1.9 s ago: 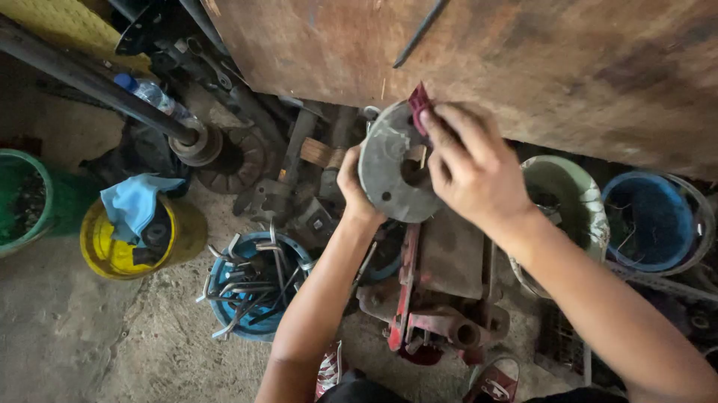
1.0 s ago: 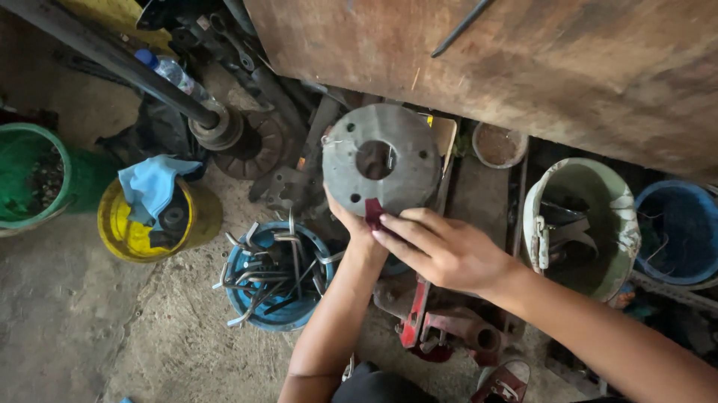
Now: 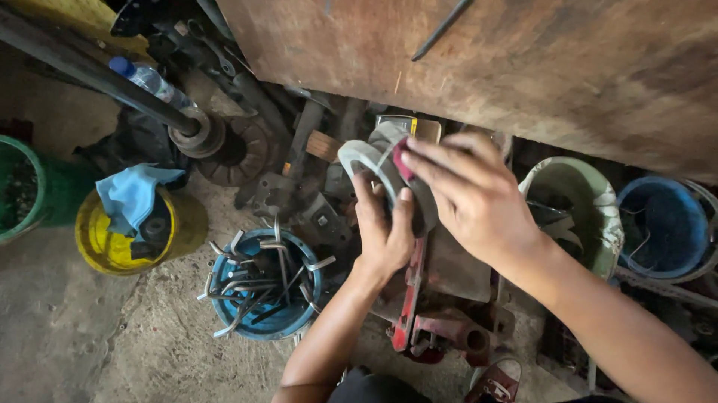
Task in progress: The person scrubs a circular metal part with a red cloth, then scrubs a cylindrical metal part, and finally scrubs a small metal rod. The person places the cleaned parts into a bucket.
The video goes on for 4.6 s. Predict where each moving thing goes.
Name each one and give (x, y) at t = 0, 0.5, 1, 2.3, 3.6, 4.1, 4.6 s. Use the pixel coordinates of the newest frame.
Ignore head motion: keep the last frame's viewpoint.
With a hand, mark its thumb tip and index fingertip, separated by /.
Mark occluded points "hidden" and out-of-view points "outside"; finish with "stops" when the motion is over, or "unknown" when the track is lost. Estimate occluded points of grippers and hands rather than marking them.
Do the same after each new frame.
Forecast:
wired bundle of grey rings and discs: (384, 177) (367, 165) (350, 175) (341, 178) (358, 177) (356, 178) (361, 204)
dark red cloth: (403, 159) (394, 202) (396, 222) (362, 221) (384, 241) (409, 226) (429, 185)
left hand: (405, 191)/(382, 165) (360, 183)/(345, 172) (301, 187)/(322, 159) (295, 200)/(319, 167) (326, 192)/(352, 164) (312, 186)/(358, 156) (321, 200)/(372, 167)
right hand: (427, 180)/(406, 157) (428, 232)/(398, 207) (411, 230)/(400, 219) (394, 242)/(372, 216) (402, 240)/(386, 230) (437, 221)/(428, 214) (450, 186)/(436, 167)

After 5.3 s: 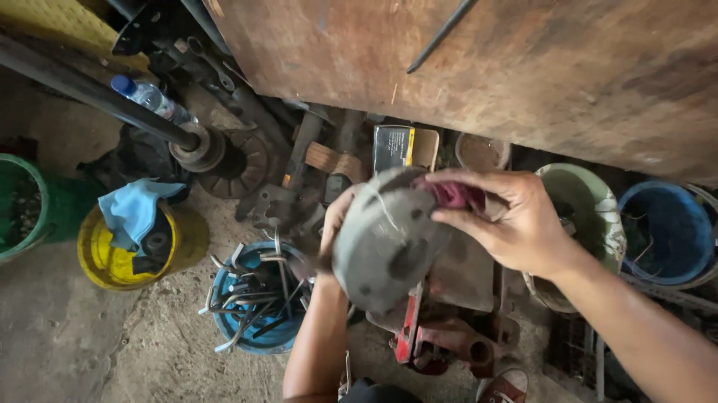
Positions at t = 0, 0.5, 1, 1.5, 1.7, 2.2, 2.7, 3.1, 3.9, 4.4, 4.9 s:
wired bundle of grey rings and discs: (388, 238) (422, 235) (425, 230) (437, 224) (434, 220) (417, 207) (432, 218) (406, 192) (442, 189) (418, 187) (408, 188)
dark red cloth: (451, 195) (457, 238) (470, 186) (483, 172) (477, 188) (472, 212) (422, 163) (415, 231) (484, 148) (474, 157) (431, 161)
left hand: (324, 243)/(378, 190) (432, 300)/(412, 223) (433, 304)/(402, 230) (451, 304)/(434, 232) (457, 293)/(434, 223) (440, 278)/(418, 212) (448, 289)/(425, 232) (438, 274)/(408, 215) (453, 244)/(408, 175) (397, 234)/(365, 170) (413, 227)/(359, 178)
right hand: (442, 220)/(434, 177) (458, 242)/(441, 236) (493, 202)/(475, 193) (472, 184)/(462, 162) (475, 196)/(472, 176) (460, 231)/(455, 213) (423, 167)/(405, 159) (430, 251)/(417, 229) (467, 169)/(466, 138) (467, 166)/(467, 129) (450, 184)/(432, 164)

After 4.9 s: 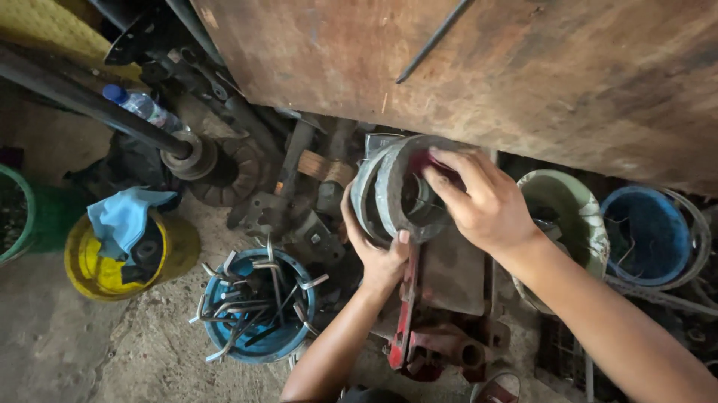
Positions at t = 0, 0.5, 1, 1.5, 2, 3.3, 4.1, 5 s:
wired bundle of grey rings and discs: (404, 190) (406, 189) (396, 186) (406, 187) (366, 195) (388, 202) (396, 197) (403, 186)
dark red cloth: (426, 163) (483, 165) (374, 211) (362, 199) (408, 204) (418, 188) (427, 192) (389, 244)
left hand: (410, 229)/(354, 181) (401, 224)/(348, 179) (365, 209)/(352, 182) (346, 214)/(364, 181) (302, 206)/(334, 171) (345, 223)/(341, 184) (370, 217)/(354, 198) (369, 237)/(337, 212)
right hand: (445, 186)/(427, 166) (462, 183)/(461, 165) (390, 226)/(380, 216) (385, 221)/(374, 209) (428, 220)/(412, 207) (422, 202)/(418, 180) (407, 201)/(415, 178) (411, 264)/(399, 236)

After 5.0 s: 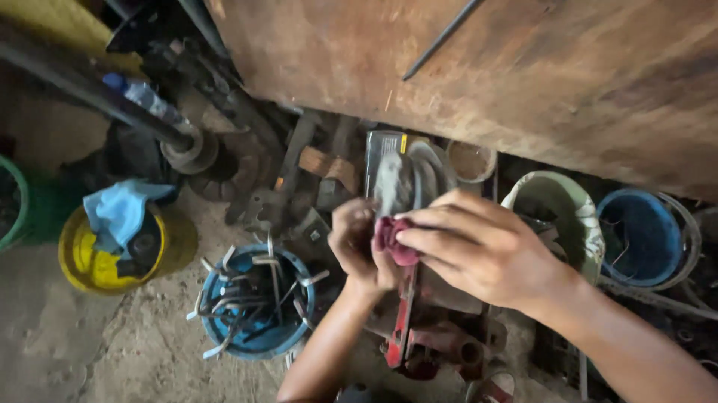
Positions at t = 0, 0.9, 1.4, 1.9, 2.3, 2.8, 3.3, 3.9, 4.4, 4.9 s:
wired bundle of grey rings and discs: (409, 182) (438, 214) outside outside outside outside outside outside outside outside
dark red cloth: (395, 240) (535, 140) (716, 139) outside outside outside outside outside outside outside
left hand: (374, 232)/(343, 207) (386, 213)/(371, 185) outside outside outside outside outside outside outside outside
right hand: (417, 260)/(405, 231) (538, 138)/(534, 127) (685, 161)/(660, 154) outside outside outside outside outside outside outside

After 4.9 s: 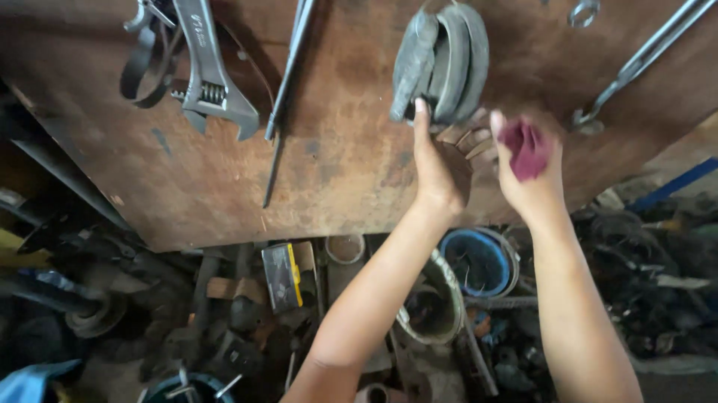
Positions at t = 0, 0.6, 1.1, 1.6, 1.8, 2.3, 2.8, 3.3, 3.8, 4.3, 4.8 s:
dark red cloth: (525, 148) (540, 280) (539, 326) (492, 317) (467, 322) (464, 312) (450, 273) (451, 249) (478, 276) (402, 298) (370, 379)
flanged cylindrical metal part: (426, 305) (426, 305) (426, 305) (426, 305) (426, 305) (426, 305) (435, 288) (435, 265) (437, 300) (402, 381) (389, 371)
left hand: (415, 105)/(474, 105) (434, 203)/(431, 208) (421, 236)/(413, 240) (433, 275)/(427, 264) (432, 280)/(433, 270) (428, 298)/(440, 284) (428, 310)/(438, 289) (427, 302)/(443, 281) (418, 296)/(390, 238) (364, 384)/(390, 368) (365, 375)/(378, 357)
right hand: (494, 121)/(500, 141) (515, 271)/(528, 265) (522, 325)/(527, 301) (472, 321)/(478, 303) (452, 327)/(457, 316) (447, 318)/(447, 316) (438, 276)/(452, 284) (443, 259)/(454, 258) (470, 276)/(474, 284) (396, 316)/(397, 313) (382, 378)/(363, 354)

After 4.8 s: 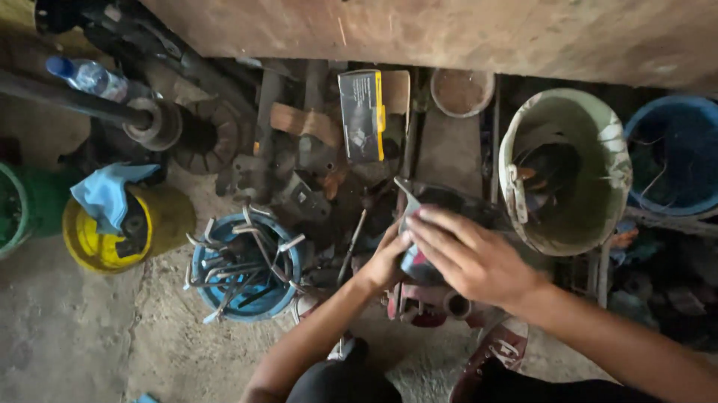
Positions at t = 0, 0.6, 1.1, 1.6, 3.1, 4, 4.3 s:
dark red cloth: (417, 253) (410, 251) (396, 229) (404, 209) (640, 60) (406, 203) (382, 187)
flanged cylindrical metal part: (432, 229) (417, 222) (415, 217) (398, 213) (496, 94) (364, 169) (360, 183)
left hand: (406, 232)/(424, 213) (373, 217)/(420, 224) (375, 210)/(415, 211) (360, 207)/(409, 199) (516, 94)/(538, 95) (354, 217)/(382, 190) (332, 227)/(362, 195)
right hand: (432, 255)/(415, 222) (420, 271)/(401, 255) (418, 255)/(393, 235) (424, 245)/(403, 215) (608, 128)/(629, 57) (388, 254)/(419, 175) (349, 244)/(356, 186)

